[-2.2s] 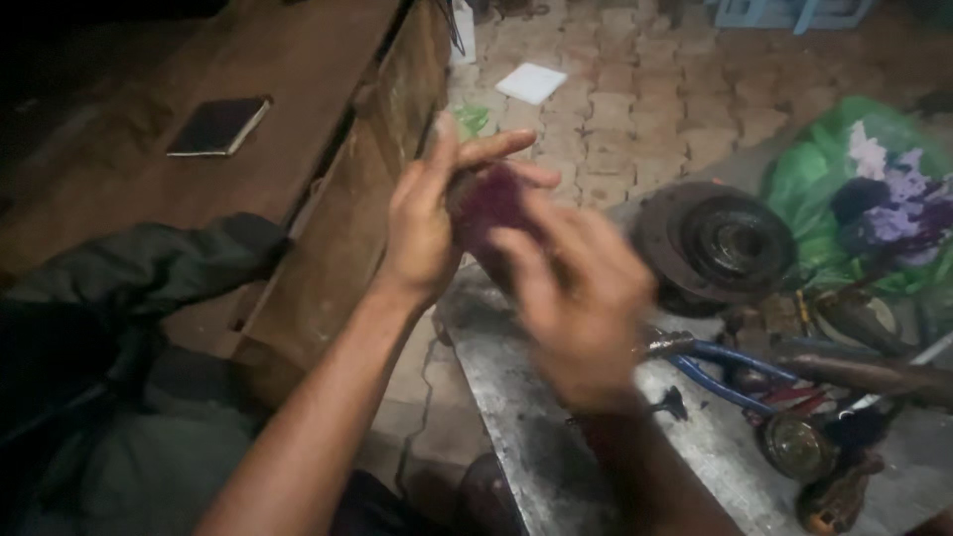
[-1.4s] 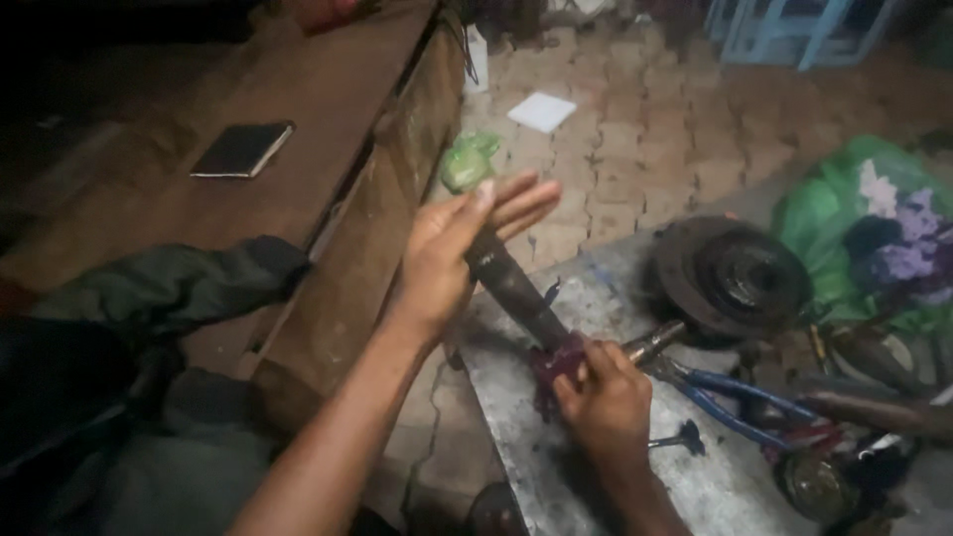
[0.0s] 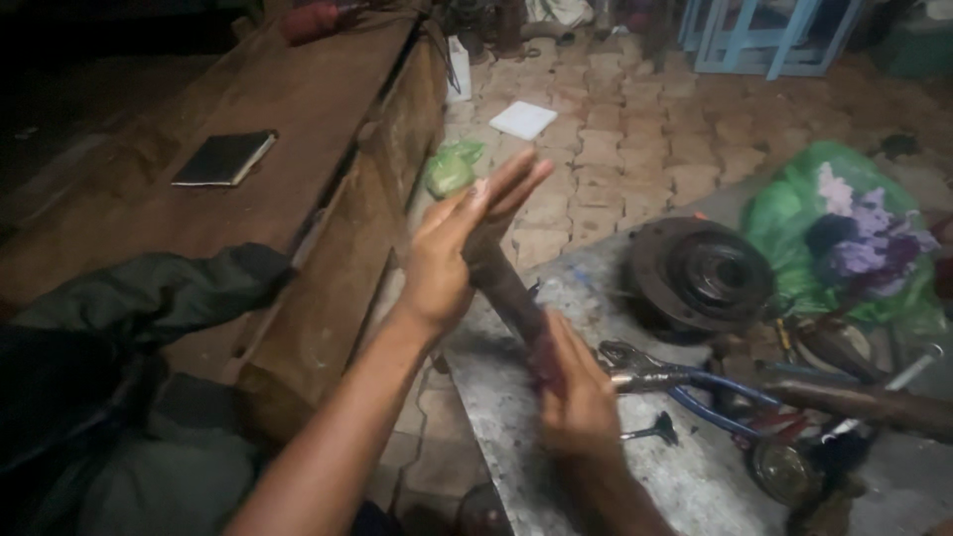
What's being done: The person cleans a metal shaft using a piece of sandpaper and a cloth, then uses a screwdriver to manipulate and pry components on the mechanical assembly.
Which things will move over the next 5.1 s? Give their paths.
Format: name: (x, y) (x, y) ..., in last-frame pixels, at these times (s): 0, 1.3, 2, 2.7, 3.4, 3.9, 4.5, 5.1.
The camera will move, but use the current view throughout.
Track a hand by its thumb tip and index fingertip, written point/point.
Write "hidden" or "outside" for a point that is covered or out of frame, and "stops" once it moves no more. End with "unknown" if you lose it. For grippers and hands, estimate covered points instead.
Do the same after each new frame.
metal shaft with flanged spindle: (518, 310) (528, 320) (528, 321) (541, 327) (538, 316) (556, 333) (533, 313) (565, 329)
dark purple cloth: (546, 362) (760, 361) (742, 385) (550, 221) (518, 198) (505, 184) (533, 236) (544, 245)
left hand: (473, 183)/(530, 156) (438, 144)/(448, 180) (458, 145)/(468, 180) (500, 173)/(539, 145) (476, 137)/(546, 164) (525, 164)/(559, 158) (484, 139)/(566, 162) (543, 156)/(574, 157)
right hand: (556, 383)/(548, 306) (762, 366)/(743, 344) (702, 396)/(715, 377) (575, 242)/(578, 204) (512, 224)/(536, 196) (526, 210)/(533, 193) (537, 253)/(546, 239) (564, 270)/(564, 247)

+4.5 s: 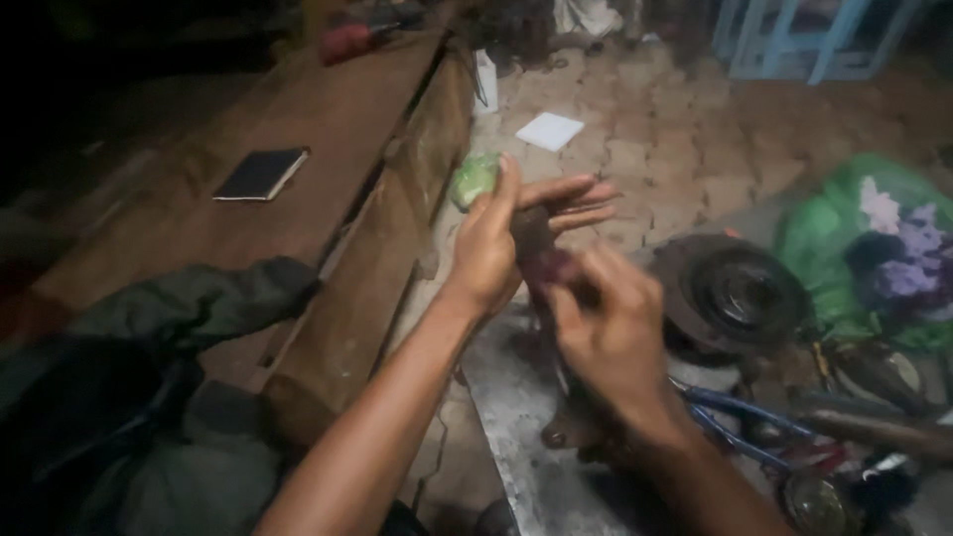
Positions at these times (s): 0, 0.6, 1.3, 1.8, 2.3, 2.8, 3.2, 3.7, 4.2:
metal shaft with flanged spindle: (548, 342) (582, 361) (579, 357) (562, 424) (554, 425) (513, 315) (543, 350) (562, 367) (560, 362)
dark purple cloth: (548, 265) (557, 270) (662, 306) (481, 212) (471, 260) (523, 342) (577, 383) (580, 409) (574, 408)
left hand: (498, 163)/(585, 186) (559, 182)/(593, 181) (572, 208)/(591, 193) (455, 160)/(516, 157) (436, 174)/(486, 166) (458, 175)/(503, 195) (497, 191)/(516, 230) (553, 195)/(560, 232) (550, 197)/(559, 234)
right hand: (552, 282)/(561, 268) (581, 298)/(581, 275) (673, 337)/(671, 301) (475, 243)/(493, 238) (481, 298)/(485, 267) (520, 372)/(524, 347) (576, 391)/(584, 384) (595, 399)/(576, 381) (559, 422)/(578, 434)

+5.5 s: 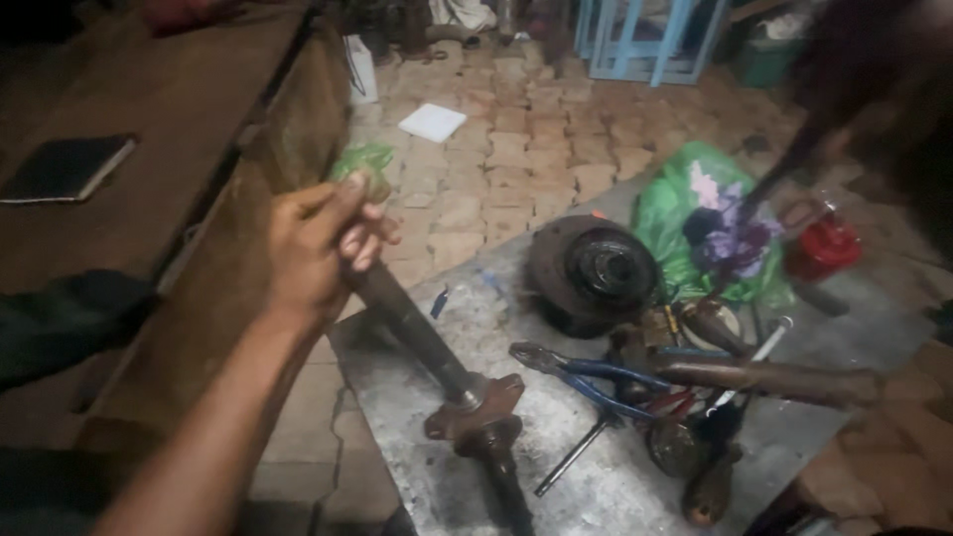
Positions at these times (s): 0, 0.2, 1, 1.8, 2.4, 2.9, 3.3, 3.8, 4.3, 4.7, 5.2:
metal shaft with flanged spindle: (432, 354) (444, 355) (431, 345) (422, 365) (419, 362) (425, 364) (423, 369) (419, 372) (426, 365) (406, 356) (395, 369)
dark purple cloth: (834, 89) (701, 312) (634, 486) stops
yellow and green screwdriver: (670, 319) hidden hidden (579, 310) (513, 353) (517, 362) (518, 382) (539, 403) (544, 365) (586, 481) (523, 509)
left hand: (356, 181)/(375, 218) (355, 187)/(373, 226) (363, 183)/(382, 224) (356, 191)/(377, 232) (374, 196)/(393, 238) (382, 193)/(398, 237) (387, 190)/(399, 236) (376, 192)/(391, 239) (367, 179)/(386, 222) (306, 202)/(328, 224) (234, 234)/(270, 273)
right hand: (772, 201)/(741, 191) (705, 311)/(687, 312) (670, 293)/(689, 287) (643, 219)/(593, 208) (530, 268)/(542, 243) (546, 280)/(571, 255) (578, 321)/(563, 314) (647, 385)/(575, 396) (604, 348)/(555, 353) (620, 499)/(627, 486) outside/(532, 509)

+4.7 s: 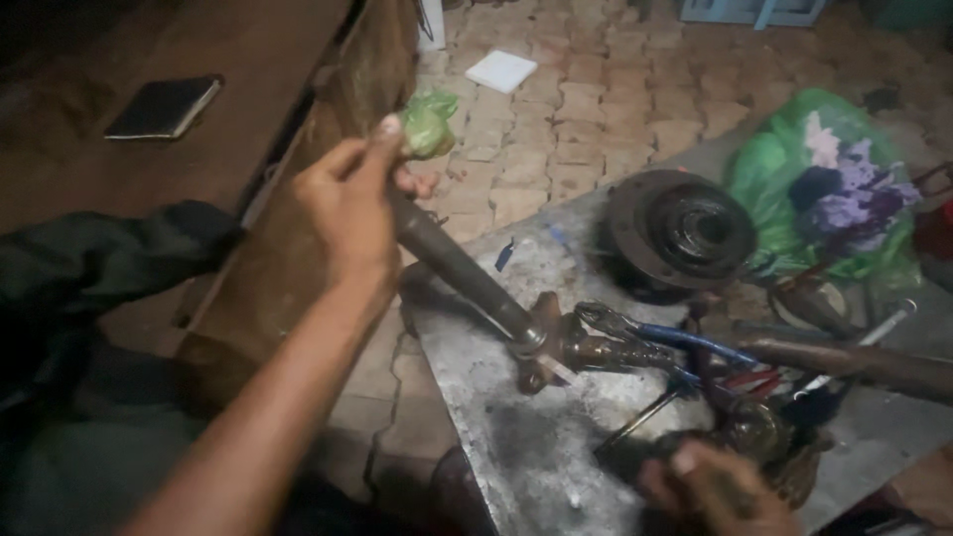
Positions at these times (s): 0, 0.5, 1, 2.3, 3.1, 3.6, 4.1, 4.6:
metal shaft with flanged spindle: (484, 295) (472, 306) (483, 308) (495, 307) (482, 285) (441, 288) stops
yellow and green screwdriver: (655, 444) (582, 464) (613, 413) (604, 387) (636, 417) (594, 362) (578, 357) (591, 374)
left hand: (392, 125)/(411, 152) (322, 155)/(354, 199) (300, 183)/(327, 252) (402, 173)/(402, 256) (361, 148)/(358, 223) (289, 179)/(286, 216) (297, 171)/(294, 209) (256, 166)/(295, 200)
right hand: (690, 466)/(699, 454) (593, 500)/(590, 465) (628, 434)/(617, 409) (625, 411)/(628, 401) (652, 436)/(639, 407) (610, 386)/(604, 368) (592, 386)/(587, 372) (596, 396)/(593, 374)

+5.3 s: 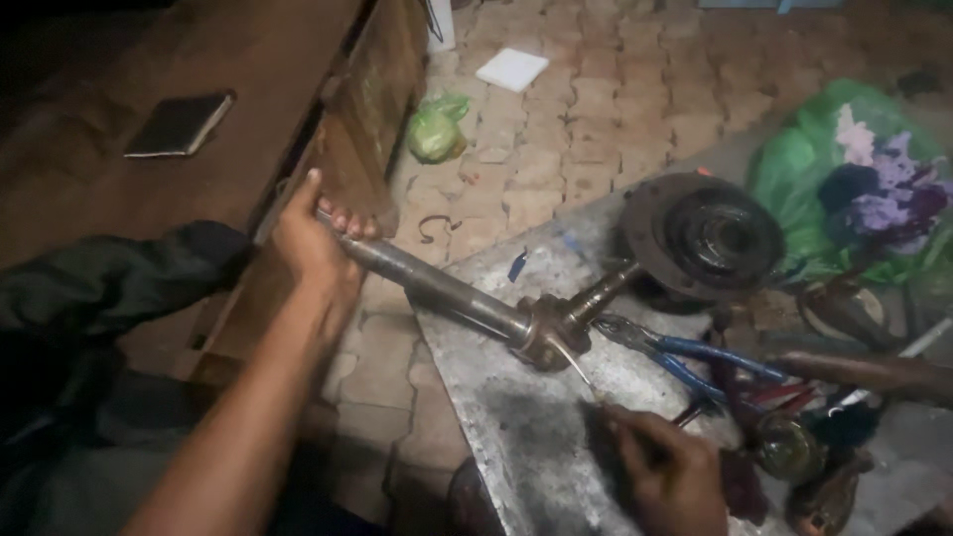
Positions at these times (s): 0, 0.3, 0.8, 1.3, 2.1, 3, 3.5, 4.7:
metal shaft with flanged spindle: (465, 301) (466, 298) (471, 302) (472, 302) (505, 309) stops
yellow and green screwdriver: (599, 396) (597, 402) (612, 423) (601, 425) (619, 387) (598, 423) (574, 402) (562, 396)
left hand: (311, 174)/(321, 209) (317, 166)/(324, 202) (325, 162)/(331, 197) (332, 159)/(341, 199) (443, 136)/(441, 183) (451, 137)/(443, 196) (452, 136)/(441, 197) (449, 144)/(449, 197)
right hand: (624, 437)/(616, 414) (632, 446)/(623, 431) (630, 453)/(621, 429) (614, 452)/(611, 428) (632, 428)/(628, 393) (602, 458)/(595, 432) (574, 422)/(561, 448) (557, 408)/(541, 419)

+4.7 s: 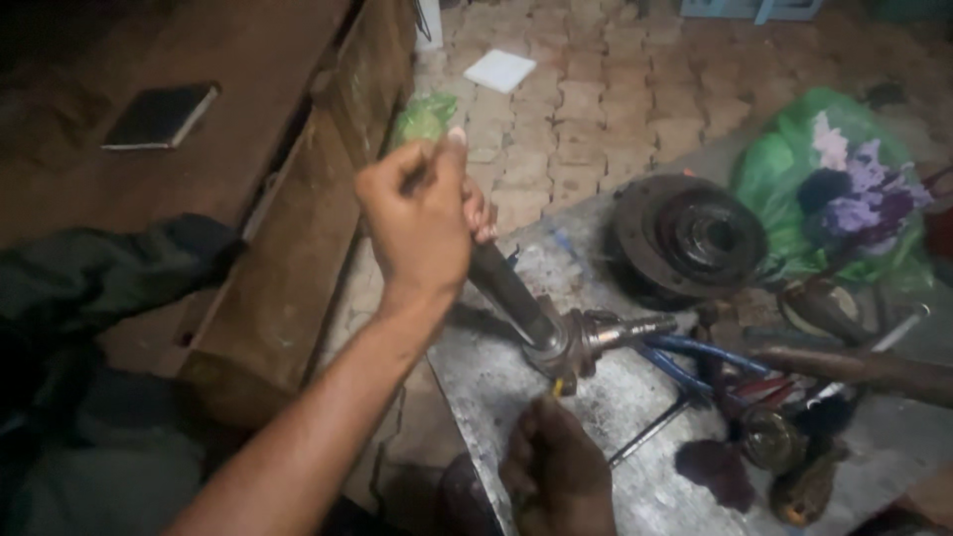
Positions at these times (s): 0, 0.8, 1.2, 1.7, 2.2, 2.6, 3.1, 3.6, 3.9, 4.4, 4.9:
yellow and green screwdriver: (557, 389) (571, 388) (576, 386) (580, 412) (562, 404) (547, 402) (523, 424) (511, 434) (515, 436) (538, 430) (520, 434)
left hand: (460, 134)/(458, 188) (463, 137)/(461, 191) (464, 130)/(456, 184) (451, 120)/(452, 163) (442, 119)/(443, 168) (423, 114)/(433, 163) (418, 118)/(430, 163) (413, 126)/(420, 173) (411, 128)/(421, 176) (394, 128)/(410, 177) (395, 134)/(409, 185)
right hand: (552, 401)/(536, 411) (571, 415)/(551, 413) (587, 421)/(589, 380) (586, 418)/(581, 378) (539, 446)/(560, 398) (527, 442)/(553, 402) (505, 445)/(539, 411) (491, 451)/(522, 422) (501, 452)/(531, 418) (550, 443)/(558, 402) (534, 453)/(533, 409)

